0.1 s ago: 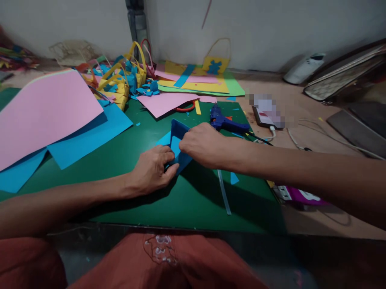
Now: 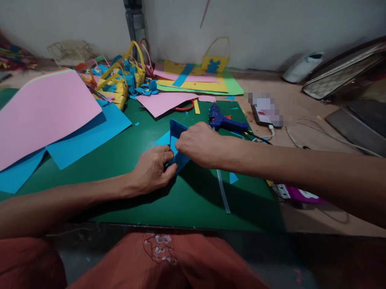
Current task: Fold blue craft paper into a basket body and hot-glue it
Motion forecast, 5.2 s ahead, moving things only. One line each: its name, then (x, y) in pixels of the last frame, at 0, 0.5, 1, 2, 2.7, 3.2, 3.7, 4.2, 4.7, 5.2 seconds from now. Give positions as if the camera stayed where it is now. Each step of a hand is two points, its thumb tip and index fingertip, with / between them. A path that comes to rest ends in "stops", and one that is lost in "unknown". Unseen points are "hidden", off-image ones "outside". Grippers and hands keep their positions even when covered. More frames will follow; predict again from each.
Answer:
left hand: (174, 162)/(170, 168) (172, 161)/(174, 143) (171, 161)/(176, 141) (168, 155)/(174, 153) (171, 169)/(168, 170) (174, 164)/(170, 168) (173, 168)/(170, 174) (168, 170)/(166, 173) (168, 171)/(165, 175) (169, 174)/(166, 175)
right hand: (194, 147)/(191, 153) (187, 146)/(179, 143) (193, 170)/(187, 165) (181, 172)/(184, 173) (181, 173)/(182, 172) (183, 167)/(183, 170) (178, 167)/(179, 173) (179, 164)/(181, 170) stops

